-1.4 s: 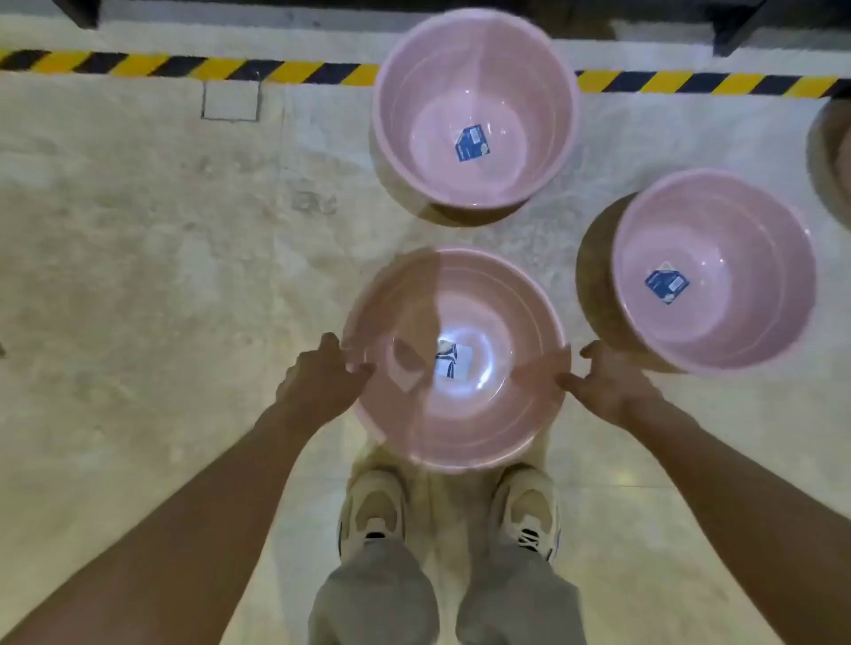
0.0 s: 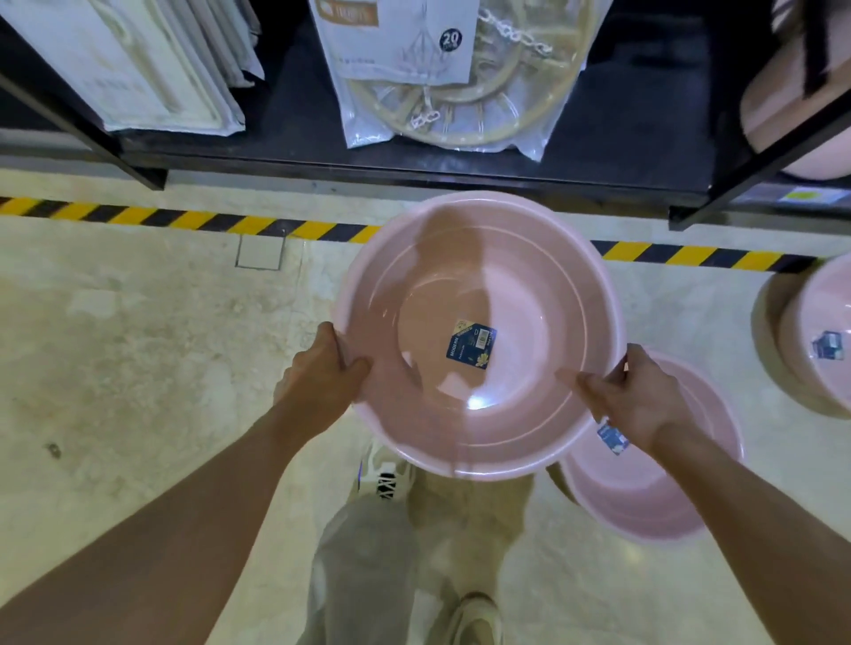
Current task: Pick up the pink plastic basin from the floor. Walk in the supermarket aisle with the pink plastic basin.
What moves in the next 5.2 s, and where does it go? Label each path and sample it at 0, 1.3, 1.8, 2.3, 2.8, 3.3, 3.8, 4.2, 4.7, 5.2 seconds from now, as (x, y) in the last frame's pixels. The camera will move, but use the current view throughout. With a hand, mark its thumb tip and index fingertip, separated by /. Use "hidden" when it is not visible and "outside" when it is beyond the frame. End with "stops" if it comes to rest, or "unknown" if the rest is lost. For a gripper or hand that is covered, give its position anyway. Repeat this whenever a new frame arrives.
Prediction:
pink plastic basin: (479, 335) (462, 283) (607, 312) (778, 474) (684, 454) (644, 443) (816, 451) outside outside outside
left hand: (369, 357)/(341, 357) (388, 299)/(386, 285) (476, 323)/(478, 291) (657, 405)/(664, 382) (620, 400)/(620, 379) (589, 391)/(581, 369) (745, 375)/(722, 354) outside outside (843, 283)/(818, 269)
right hand: (566, 368)/(605, 380) (529, 311)/(536, 298) (701, 381)/(736, 366) (838, 584)/outside (730, 541)/(745, 541) (685, 534)/(697, 533) outside outside outside outside

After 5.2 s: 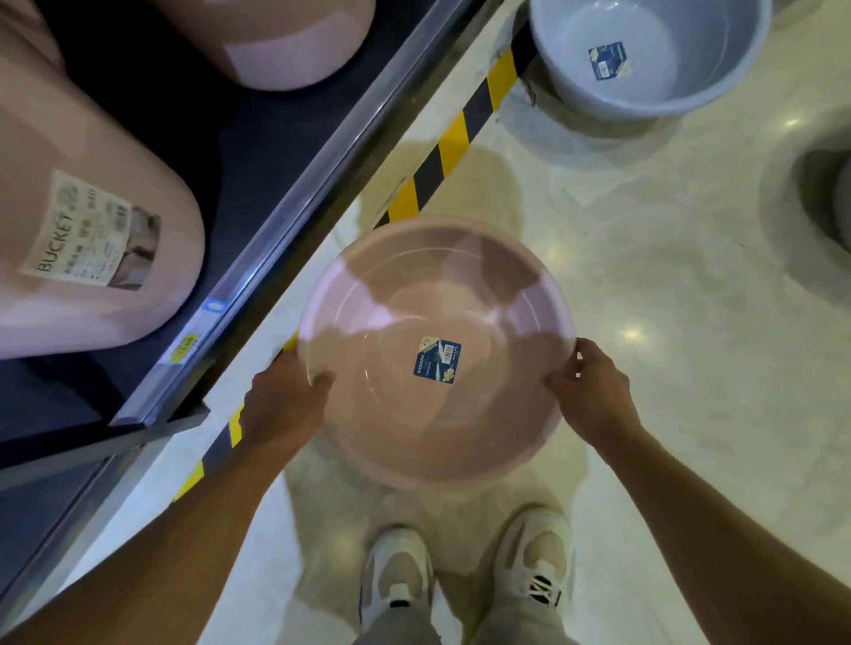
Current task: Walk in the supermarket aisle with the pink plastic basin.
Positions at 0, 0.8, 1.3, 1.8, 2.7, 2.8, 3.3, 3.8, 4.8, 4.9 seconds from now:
pink plastic basin: (436, 352) (461, 349) (730, 157) outside (649, 2) (646, 7) (648, 7) outside outside outside
left hand: (330, 371)/(304, 369) (355, 376)/(328, 373) (541, 153)/(473, 161) outside (548, 9)/(521, 7) (545, 18)/(515, 13) (545, 2)/outside outside outside outside
right hand: (554, 377)/(558, 357) (593, 371)/(597, 360) outside outside (768, 31)/(765, 49) (764, 35)/(764, 48) (755, 45)/(749, 58) outside outside outside

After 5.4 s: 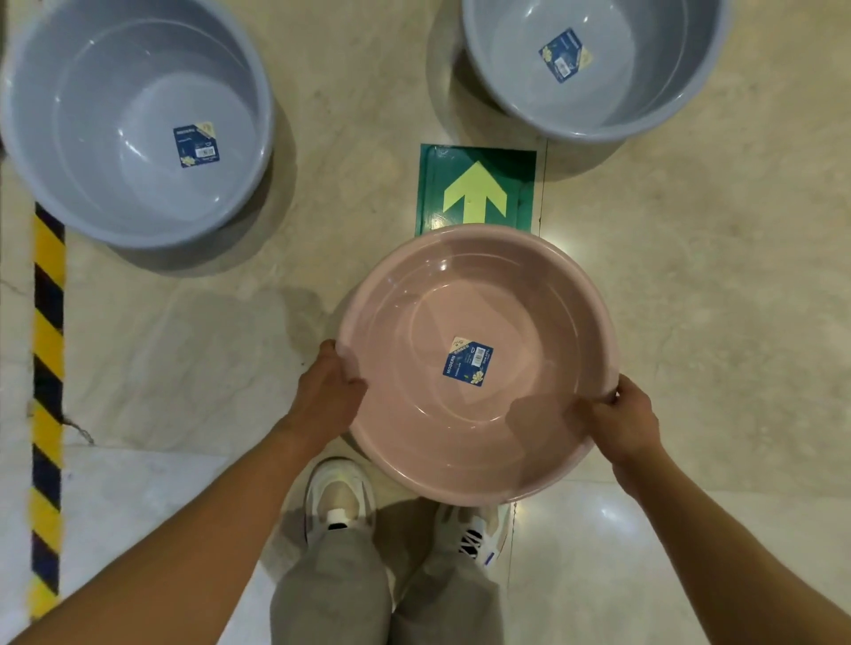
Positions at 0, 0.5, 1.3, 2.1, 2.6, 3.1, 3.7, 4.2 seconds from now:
pink plastic basin: (477, 363) (447, 304) (40, 59) (140, 115) (131, 88) outside outside outside
left hand: (359, 383)/(348, 356) (286, 347)/(259, 309) outside (36, 190)/(26, 173) (12, 143)/(0, 121) outside outside outside
right hand: (573, 408)/(582, 383) (601, 349)/(597, 306) (184, 23)/(213, 8) (244, 88)/(252, 79) (260, 72)/(262, 53) outside outside (741, 40)/(743, 38)

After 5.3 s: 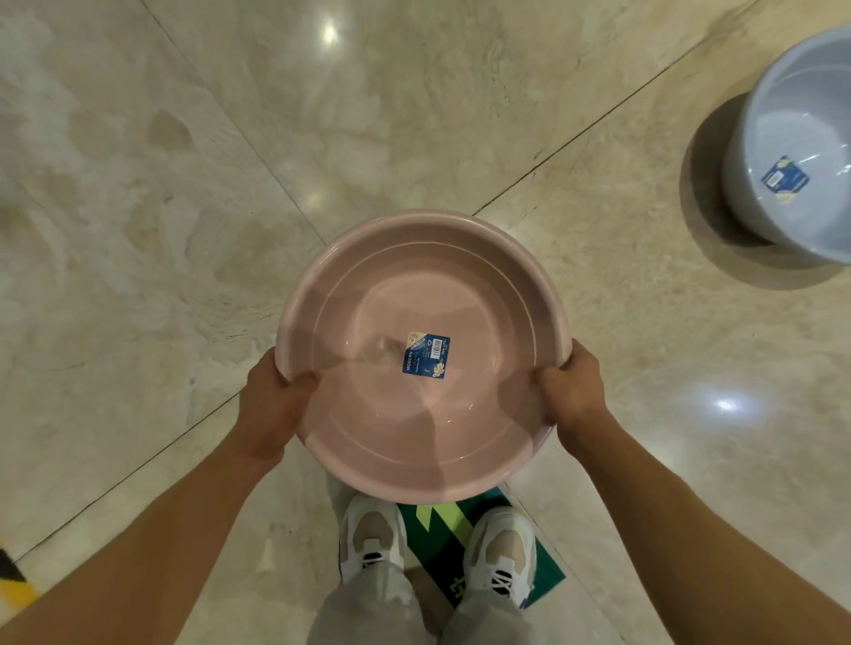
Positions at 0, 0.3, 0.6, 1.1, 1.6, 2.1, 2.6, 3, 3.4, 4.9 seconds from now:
pink plastic basin: (423, 356) (503, 288) (800, 157) outside outside outside (845, 155) outside outside hidden
left hand: (322, 376)/(313, 350) (362, 295)/(346, 268) (543, 123)/(531, 91) outside outside (787, 78)/(803, 62) (785, 120)/(748, 102) outside outside unknown
right hand: (537, 377)/(536, 353) (655, 326)/(659, 295) outside outside outside outside outside outside outside unknown

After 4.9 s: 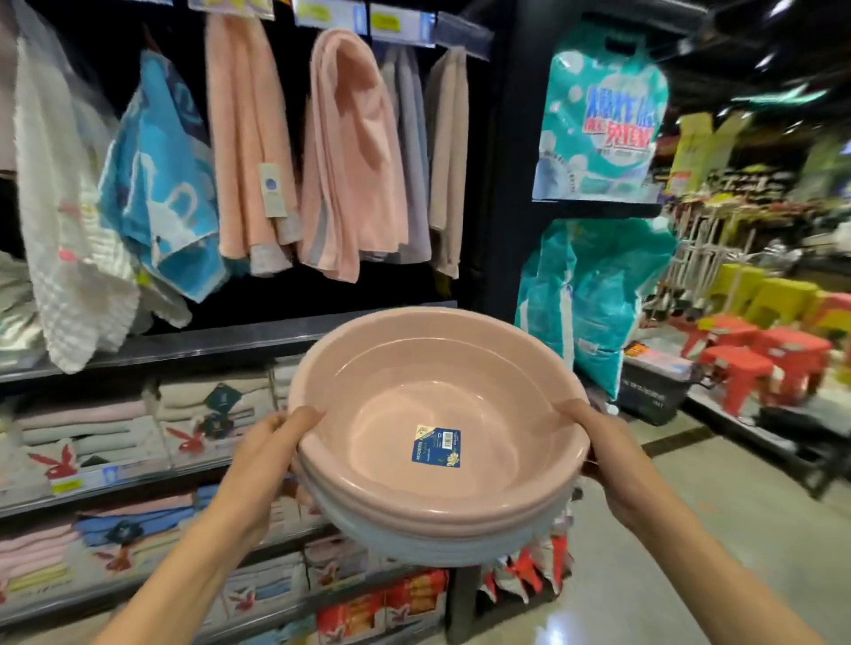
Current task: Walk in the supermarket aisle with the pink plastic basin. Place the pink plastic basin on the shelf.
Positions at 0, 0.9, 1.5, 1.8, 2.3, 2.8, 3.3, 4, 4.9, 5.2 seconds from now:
pink plastic basin: (437, 415) outside hidden hidden hidden hidden hidden hidden hidden hidden
left hand: (317, 412)/(320, 422) outside unknown

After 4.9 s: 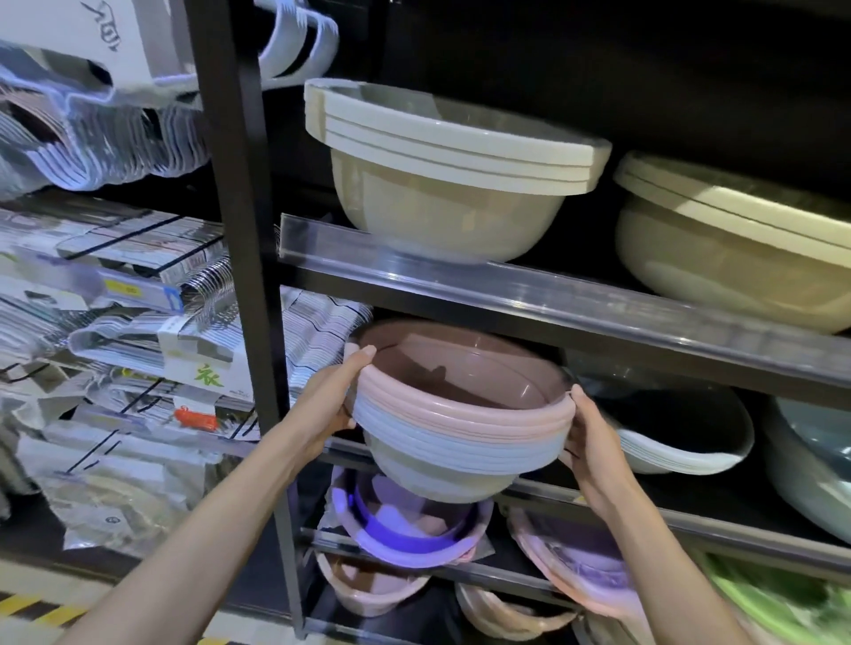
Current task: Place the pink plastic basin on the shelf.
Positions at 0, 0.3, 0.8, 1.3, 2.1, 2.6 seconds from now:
pink plastic basin: (461, 379) (459, 379) (456, 377) (456, 354) (456, 363) (456, 362)
left hand: (373, 348)/(372, 386) (371, 346)/(378, 381) (405, 431)/(370, 354) (410, 392)/(385, 364) (409, 409)/(376, 362) (421, 429)/(397, 379)
right hand: (570, 388)/(544, 398) (573, 391)/(541, 402) (520, 448)/(555, 398) (516, 410)/(528, 401) (498, 423)/(525, 396) (481, 438)/(504, 408)

